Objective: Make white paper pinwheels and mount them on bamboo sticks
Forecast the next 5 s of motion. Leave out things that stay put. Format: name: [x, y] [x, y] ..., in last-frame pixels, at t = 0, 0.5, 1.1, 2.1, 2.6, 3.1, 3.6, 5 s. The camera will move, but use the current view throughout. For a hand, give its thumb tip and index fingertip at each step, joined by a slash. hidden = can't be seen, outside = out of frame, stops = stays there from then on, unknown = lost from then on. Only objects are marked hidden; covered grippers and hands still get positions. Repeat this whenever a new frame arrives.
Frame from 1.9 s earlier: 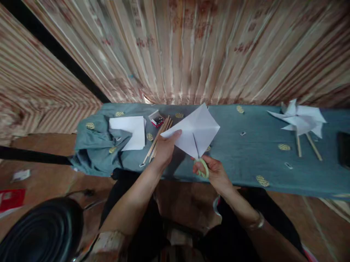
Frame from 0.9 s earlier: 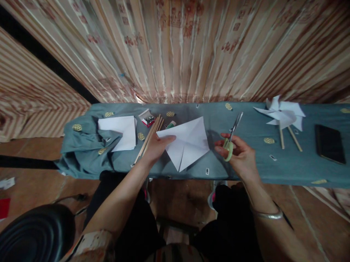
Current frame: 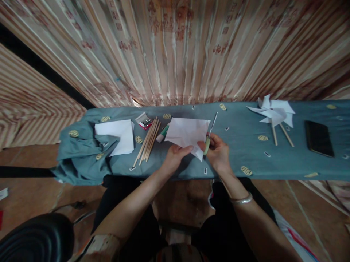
creased white paper square: [189, 135] [177, 129] [171, 120] [175, 122] [174, 122] [173, 122] [173, 122] [177, 124]
scissors with pale green handles: [209, 136] [202, 145] [186, 164] [185, 162] stops
left hand: [194, 147]/[192, 141] [180, 138]/[176, 134] [174, 129]/[168, 128] [177, 132]/[172, 131] [176, 132]/[171, 130] [175, 132]/[170, 129] [176, 132]/[171, 130] [177, 135]/[170, 126]
right hand: [196, 143]/[201, 135] [191, 150]/[193, 144] [179, 172]/[177, 167] [179, 169]/[179, 167] [178, 170]/[179, 167] [176, 171]/[179, 166] [177, 170]/[178, 166] [178, 167]/[180, 164]

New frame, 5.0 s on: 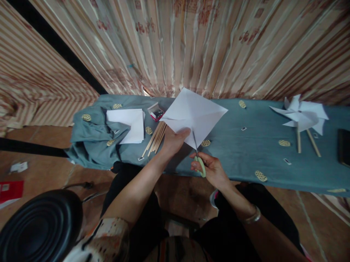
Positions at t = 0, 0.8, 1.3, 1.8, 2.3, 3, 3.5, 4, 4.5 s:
creased white paper square: [192, 117] [194, 119] [196, 121] [197, 123] [197, 125] [196, 125] [185, 117] [197, 131] [205, 139]
scissors with pale green handles: [198, 156] [199, 156] [200, 155] [201, 155] [202, 155] [201, 156] [200, 160] [247, 140] [234, 138]
left hand: [191, 129]/[184, 118] [193, 132]/[187, 124] [193, 134]/[189, 130] [194, 135]/[191, 132] [195, 137]/[192, 133] [195, 137]/[192, 132] [185, 127]/[180, 120] [189, 140]/[186, 130] [195, 138]/[194, 138]
right hand: [189, 163]/[190, 159] [190, 162]/[189, 158] [191, 161]/[191, 158] [192, 160]/[190, 157] [192, 159]/[191, 158] [192, 159]/[192, 159] [196, 166]/[192, 164] [241, 140]/[231, 138] [218, 142]/[221, 138]

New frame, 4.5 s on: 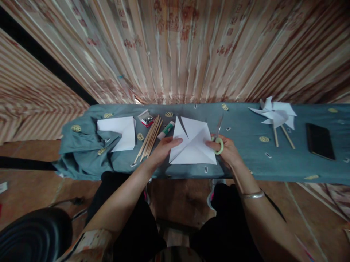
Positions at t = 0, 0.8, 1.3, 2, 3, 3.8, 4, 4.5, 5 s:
creased white paper square: [192, 141] [173, 117] [171, 105] [175, 112] stops
scissors with pale green handles: [218, 138] [200, 133] [188, 150] stops
left hand: [182, 141]/[183, 141] [177, 128]/[172, 122] [175, 118]/[171, 115] [178, 125]/[175, 121] [179, 126]/[176, 118] [179, 127]/[177, 123] stops
right hand: [204, 143]/[207, 139] [189, 133]/[191, 131] [183, 153]/[179, 152] [182, 153]/[180, 154] stops

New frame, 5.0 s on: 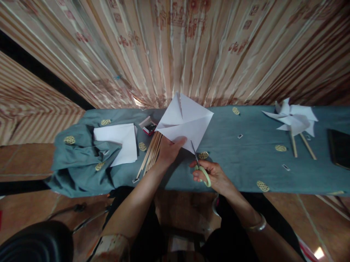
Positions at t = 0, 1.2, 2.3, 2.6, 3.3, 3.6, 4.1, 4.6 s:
creased white paper square: [184, 123] [188, 127] [192, 131] [194, 132] [195, 133] [194, 132] [193, 133] [184, 129]
left hand: [187, 139]/[184, 133] [192, 143]/[188, 137] [196, 146]/[189, 140] [197, 148]/[191, 143] [197, 150]/[192, 146] [198, 149]/[191, 143] [197, 149]/[191, 143] [189, 144]/[184, 137]
right hand: [191, 173]/[190, 169] [193, 174]/[192, 168] [193, 171]/[194, 170] [194, 170]/[194, 170] [194, 170]/[196, 172] [194, 170]/[195, 171] [193, 170]/[195, 173] [197, 177]/[196, 174]

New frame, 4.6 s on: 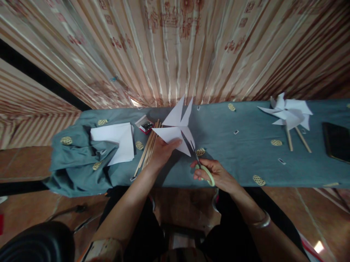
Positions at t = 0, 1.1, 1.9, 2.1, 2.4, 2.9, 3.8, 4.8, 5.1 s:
creased white paper square: [178, 127] [207, 141] [174, 124] [176, 124] [179, 125] [182, 127] [181, 126] [182, 126] [185, 128]
scissors with pale green handles: [200, 165] [229, 144] [201, 165] [198, 166] [195, 168] [196, 169] [197, 169] stops
left hand: [183, 141]/[179, 134] [189, 147]/[196, 143] [181, 134]/[173, 125] [183, 135]/[175, 126] [186, 137]/[178, 128] [188, 140]/[180, 132] [186, 139]/[180, 133] [186, 140]/[180, 134] [187, 142]/[182, 136]
right hand: [192, 173]/[192, 170] [212, 148]/[215, 145] [195, 170]/[191, 167] unknown

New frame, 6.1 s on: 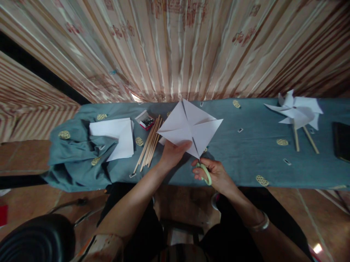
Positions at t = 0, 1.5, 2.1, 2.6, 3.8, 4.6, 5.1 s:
creased white paper square: [190, 127] [194, 131] [194, 131] [190, 131] [202, 151] stops
scissors with pale green handles: [201, 164] [203, 163] [203, 163] [204, 170] [252, 144] [244, 141] [246, 140]
left hand: [192, 142]/[186, 137] [195, 146]/[190, 145] [197, 148]/[191, 146] [195, 144]/[188, 137] [203, 169]/[205, 159] [192, 168]/[196, 161] [191, 166]/[196, 159]
right hand: [191, 171]/[192, 168] [192, 168]/[191, 167] [192, 168]/[193, 168] [194, 179]/[194, 171] [244, 146]/[256, 146] [244, 147]/[252, 148] [244, 145]/[252, 144]

